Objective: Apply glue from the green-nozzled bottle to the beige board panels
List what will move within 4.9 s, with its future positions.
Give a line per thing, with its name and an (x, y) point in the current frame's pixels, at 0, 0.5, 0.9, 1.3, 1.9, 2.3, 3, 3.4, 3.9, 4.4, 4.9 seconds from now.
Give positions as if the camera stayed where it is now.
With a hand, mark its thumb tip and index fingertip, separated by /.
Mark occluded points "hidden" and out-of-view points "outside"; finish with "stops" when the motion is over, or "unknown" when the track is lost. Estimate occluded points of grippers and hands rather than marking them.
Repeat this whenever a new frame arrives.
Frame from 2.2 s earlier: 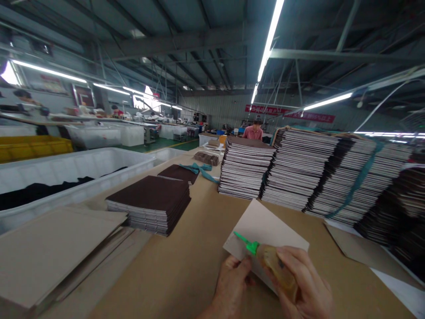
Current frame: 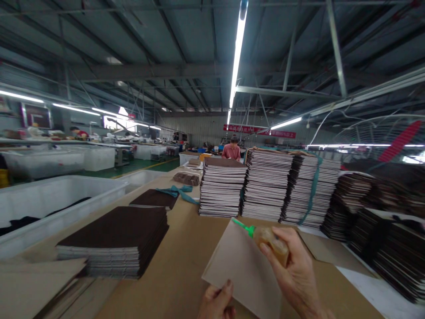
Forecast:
beige board panel: (242, 268) (242, 268) (242, 269) (242, 269) (243, 266) (242, 267) (246, 271) (249, 272) (248, 272) (251, 272) (249, 269)
glue bottle with green nozzle: (269, 243) (265, 250) (265, 247) (266, 259) (257, 269) (258, 270) (279, 254) (283, 254) (284, 257) (299, 268) (307, 274)
right hand: (267, 247)/(272, 234) (265, 250)/(268, 237) (265, 249)/(268, 236) (265, 264)/(269, 250) (256, 276)/(257, 260) (260, 272)/(261, 259) (277, 256)/(279, 242) (282, 257)/(283, 241) (285, 262)/(285, 246) (296, 268)/(297, 253) (305, 275)/(306, 261)

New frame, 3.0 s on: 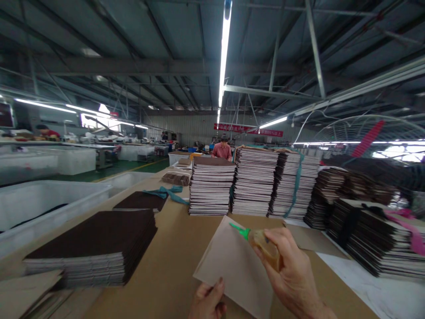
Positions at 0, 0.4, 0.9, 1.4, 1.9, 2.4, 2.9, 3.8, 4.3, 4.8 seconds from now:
glue bottle with green nozzle: (262, 245) (265, 245) (266, 248) (279, 257) (287, 261) (300, 269) (306, 273) (318, 282) (317, 285) (317, 292)
right hand: (260, 248)/(262, 234) (264, 248)/(265, 233) (267, 252)/(268, 238) (277, 257)/(278, 243) (285, 262)/(286, 250) (298, 270)/(299, 258) (306, 276)/(306, 264) (315, 284)/(317, 273) (315, 288)/(316, 276) (314, 290)/(316, 279)

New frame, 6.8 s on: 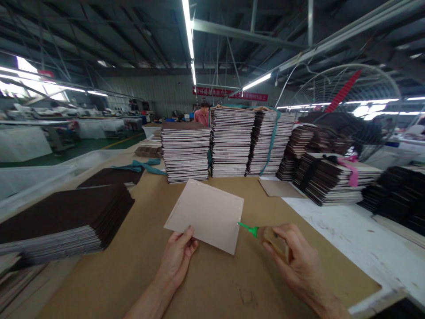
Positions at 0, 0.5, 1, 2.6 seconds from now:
glue bottle with green nozzle: (272, 241) (268, 252) (267, 251) (265, 264)
right hand: (270, 247)/(271, 237) (267, 253)/(266, 243) (265, 258)/(264, 247) (264, 269)/(264, 255)

